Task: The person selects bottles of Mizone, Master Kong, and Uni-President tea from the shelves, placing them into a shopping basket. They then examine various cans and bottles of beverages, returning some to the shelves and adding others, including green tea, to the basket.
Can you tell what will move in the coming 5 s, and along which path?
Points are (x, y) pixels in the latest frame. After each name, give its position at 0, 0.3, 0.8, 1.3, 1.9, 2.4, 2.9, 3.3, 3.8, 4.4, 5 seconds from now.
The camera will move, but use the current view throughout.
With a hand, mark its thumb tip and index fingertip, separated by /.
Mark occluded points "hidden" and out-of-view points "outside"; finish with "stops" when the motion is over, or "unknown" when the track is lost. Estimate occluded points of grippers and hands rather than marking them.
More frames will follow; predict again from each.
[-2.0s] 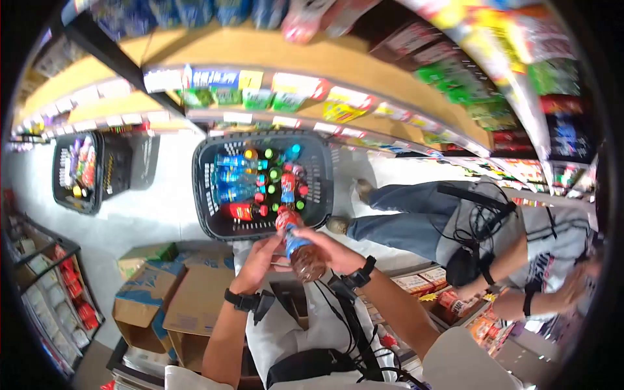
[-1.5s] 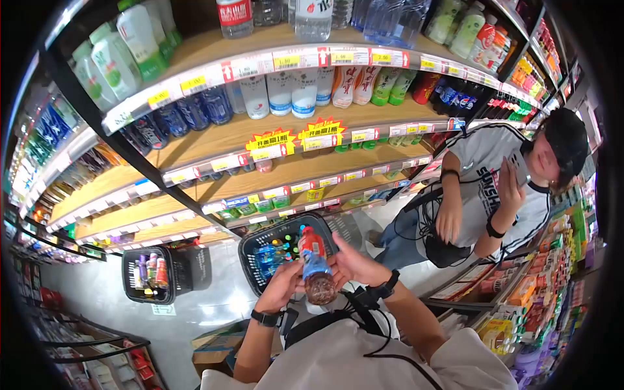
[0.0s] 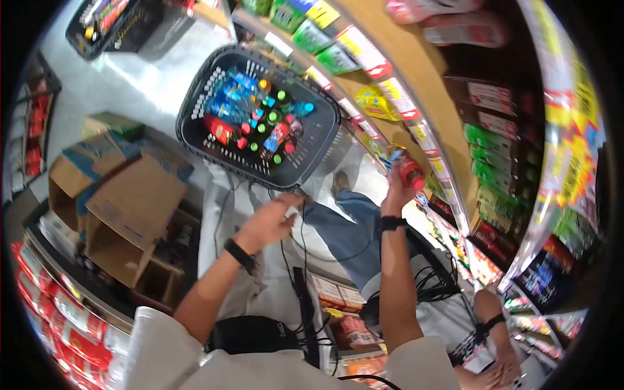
iced tea bottle with red and blue label: (406, 168) (414, 147) (410, 138) stops
iced tea bottle with red and blue label: (276, 138) (276, 138) (276, 138) (276, 138) (279, 141) (277, 177) (329, 183) (394, 183) (419, 158) (421, 153) (421, 153)
left hand: (292, 217)/(301, 200) (258, 214)/(259, 202) (250, 204)/(249, 195) (221, 201)/(223, 192) (203, 188)/(204, 183) (249, 169)/(253, 175) (320, 194)/(321, 181) (378, 191)/(395, 174) (317, 205)/(322, 195) (264, 184)/(266, 176) (187, 153)/(195, 152)
right hand: (395, 164)/(411, 162) (424, 153)/(415, 145) (416, 148)/(410, 142) (295, 137)/(299, 141) (273, 140)/(283, 141) (291, 168)/(279, 169) (327, 189)/(327, 185) (386, 179)/(400, 179) (415, 154)/(425, 153) (378, 160)/(382, 160) (230, 149)/(245, 141)

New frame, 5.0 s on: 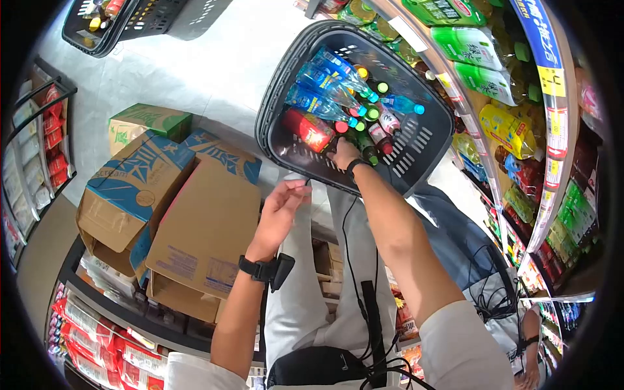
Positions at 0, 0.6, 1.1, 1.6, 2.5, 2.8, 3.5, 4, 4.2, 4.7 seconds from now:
dark tea bottle with red label: (311, 131) (338, 154) (414, 227) (420, 221) (485, 212) (496, 213) (500, 223) (521, 236) (517, 227) (512, 211)
left hand: (299, 191)/(305, 184) (321, 195)/(319, 185) (405, 248)/(408, 217) (423, 245)/(419, 218) (435, 226)/(443, 211) (399, 220)/(401, 207) (395, 225)/(391, 213) (389, 224)/(391, 212) (389, 220)/(392, 209) (402, 223)/(401, 213)
right hand: (325, 154)/(341, 143) (338, 180)/(354, 164) (446, 234)/(444, 229) (436, 239)/(433, 219) (483, 209)/(487, 215) (496, 207)/(497, 217) (503, 215)/(499, 225) (522, 226)/(518, 237) (519, 220)/(517, 230) (517, 209)/(517, 214)

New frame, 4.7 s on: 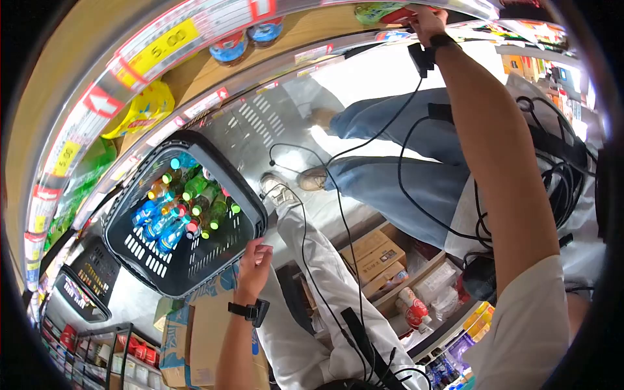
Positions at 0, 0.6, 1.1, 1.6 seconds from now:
left hand: (270, 251)/(264, 241) (240, 265)/(232, 257) (197, 295)/(195, 285) (191, 306)/(189, 299)
right hand: (402, 4)/(420, 4) (296, 109)/(302, 100) (178, 241)/(187, 220) (171, 239)/(173, 234)

